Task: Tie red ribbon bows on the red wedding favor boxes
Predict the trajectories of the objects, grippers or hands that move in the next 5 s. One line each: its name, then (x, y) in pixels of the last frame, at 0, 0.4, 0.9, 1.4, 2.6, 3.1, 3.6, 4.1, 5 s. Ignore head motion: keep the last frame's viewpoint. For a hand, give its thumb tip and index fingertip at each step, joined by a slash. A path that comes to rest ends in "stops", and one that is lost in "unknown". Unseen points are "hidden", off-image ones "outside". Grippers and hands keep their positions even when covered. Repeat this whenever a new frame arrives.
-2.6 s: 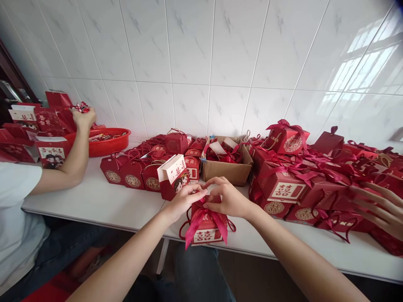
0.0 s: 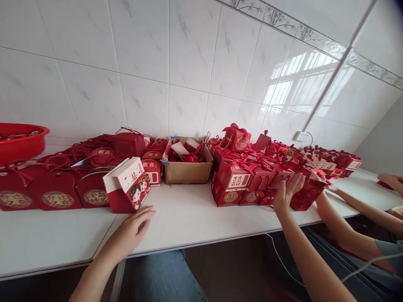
red hexagonal favor box with ribbon bow: (280, 182) (273, 176) (273, 176) (273, 176) hidden hidden hidden hidden hidden
cream-topped red favor box with cartoon couple: (127, 185) (127, 185) (138, 184) (167, 190) (169, 190) (169, 191) (168, 167) stops
red handle strap with flower end: hidden hidden hidden hidden hidden (195, 153) (188, 137) (182, 131) (179, 141)
left hand: (151, 221)/(156, 214) (149, 224)/(156, 220) (139, 195)/(126, 186) (159, 176)/(154, 170) (162, 179)/(165, 178) (161, 178)/(164, 177) (167, 144)/(164, 147) (180, 141)/(180, 134) (174, 140)/(180, 143)
right hand: (282, 180)/(299, 170) (169, 194)/(169, 173) (159, 195)/(166, 176) (176, 179)/(175, 176) (191, 164)/(189, 162) (189, 147)/(192, 147) (187, 140)/(186, 134) (185, 138)/(182, 125) (182, 141)/(180, 134)

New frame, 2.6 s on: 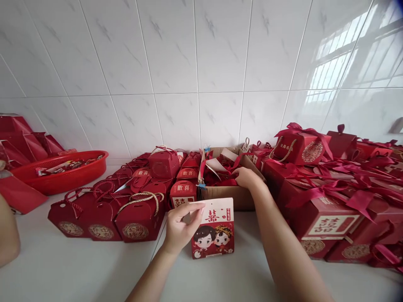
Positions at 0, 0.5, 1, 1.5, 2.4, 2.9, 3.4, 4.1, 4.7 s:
cream-topped red favor box with cartoon couple: (212, 228) (211, 226) (215, 212) (215, 212) (215, 212) (215, 212) (213, 215) (220, 186) (225, 178)
red handle strap with flower end: hidden (239, 167) (241, 154) (236, 148) (231, 166) (236, 169) (268, 168) (266, 168) (251, 160)
left hand: (202, 210)/(206, 208) (200, 207)/(204, 205) (210, 172)/(206, 177) (232, 165)/(231, 153) (222, 164)/(233, 169) (223, 159)/(230, 164) (215, 210)/(209, 188) (208, 160)/(217, 152) (202, 154)/(210, 153)
right hand: (233, 180)/(229, 177) (231, 160)/(234, 159) (239, 158)/(238, 149) (238, 158)/(239, 138) (237, 167)/(236, 155) (239, 164)/(240, 158) (273, 146)/(285, 142) (281, 143)/(291, 137) (250, 142)/(254, 140)

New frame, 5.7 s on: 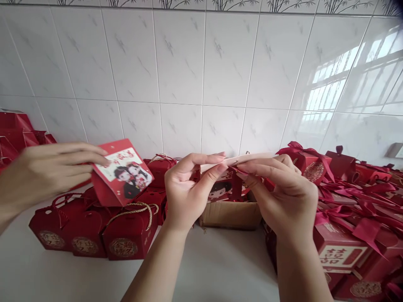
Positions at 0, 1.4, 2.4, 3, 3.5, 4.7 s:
cream-topped red favor box with cartoon couple: (228, 178) (248, 171) (233, 191) (221, 205) (231, 189) (229, 183)
red handle strap with flower end: (237, 184) (259, 177) (209, 175) (198, 175) (214, 186) (220, 196)
left hand: (225, 166)/(221, 163) (254, 196)/(252, 198) (198, 183)/(196, 181) (181, 150)/(189, 140) (223, 179)/(239, 166) (228, 184)/(236, 187)
right hand: (243, 173)/(237, 172) (268, 152)/(280, 162) (246, 163)/(261, 163) (222, 197)/(233, 189) (231, 191)/(240, 191) (238, 188)/(258, 191)

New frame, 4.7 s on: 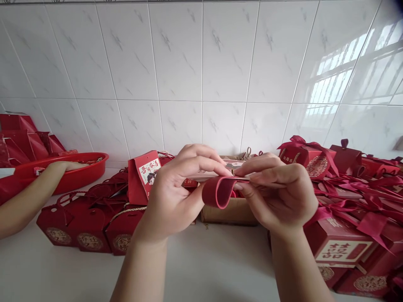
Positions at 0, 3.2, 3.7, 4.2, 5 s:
red favor box with bride and groom picture: (145, 176) (145, 176) (149, 176) (137, 168) (224, 237)

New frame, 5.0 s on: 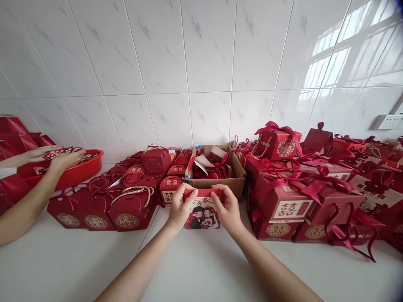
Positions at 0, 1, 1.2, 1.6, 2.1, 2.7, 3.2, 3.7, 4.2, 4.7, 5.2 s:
tan handle strap with gold stud: hidden hidden hidden (208, 160) (208, 154) (206, 149) (200, 152) (197, 166) stops
left hand: (196, 191)/(193, 197) (196, 202)/(198, 201) (195, 202)/(198, 201) (196, 201)/(197, 201) (195, 163)/(195, 171) (199, 154)/(211, 158) (195, 150)/(202, 161) (192, 163)/(191, 176) (202, 161)/(199, 171) (201, 157)/(201, 169) (198, 156)/(196, 170)
right hand: (213, 194)/(211, 191) (199, 161)/(201, 158) unknown

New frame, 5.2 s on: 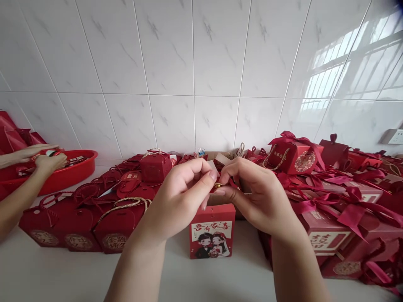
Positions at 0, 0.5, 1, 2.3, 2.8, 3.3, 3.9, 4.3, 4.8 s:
red favor box with bride and groom picture: (212, 232) (212, 232) (212, 232) outside outside hidden hidden outside outside
tan handle strap with gold stud: (215, 186) (238, 242) hidden outside outside hidden hidden hidden outside
left hand: (219, 172)/(215, 191) (244, 223)/(241, 251) (197, 271)/(188, 289) outside/(177, 249) unknown
right hand: (219, 189)/(224, 190) (246, 235)/(248, 247) unknown

